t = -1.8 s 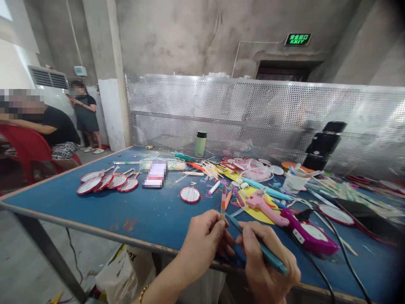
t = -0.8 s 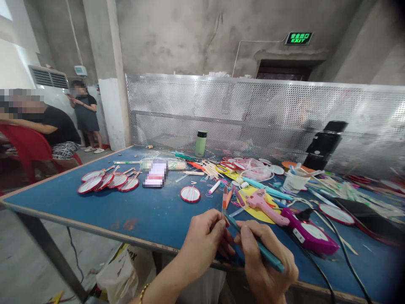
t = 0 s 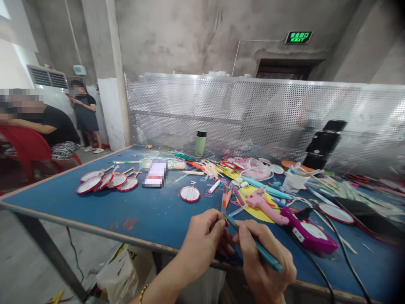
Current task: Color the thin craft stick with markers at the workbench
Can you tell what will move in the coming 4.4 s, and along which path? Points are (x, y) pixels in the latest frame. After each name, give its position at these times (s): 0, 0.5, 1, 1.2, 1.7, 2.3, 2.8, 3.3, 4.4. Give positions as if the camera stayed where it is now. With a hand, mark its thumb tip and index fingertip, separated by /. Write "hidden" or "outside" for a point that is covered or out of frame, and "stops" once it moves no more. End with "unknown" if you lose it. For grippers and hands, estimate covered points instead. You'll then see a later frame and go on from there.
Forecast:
teal marker: (253, 242) (255, 243) (255, 242) (255, 242) (257, 243) (256, 243) (255, 242) (255, 243) (262, 248)
right hand: (244, 227)/(236, 229) (245, 227)/(238, 230) (247, 226)/(239, 229) (248, 226)/(240, 230) (249, 225)/(240, 230) (249, 225)/(241, 228) (247, 226)/(240, 229) (246, 226)/(239, 230) (252, 228)/(245, 232)

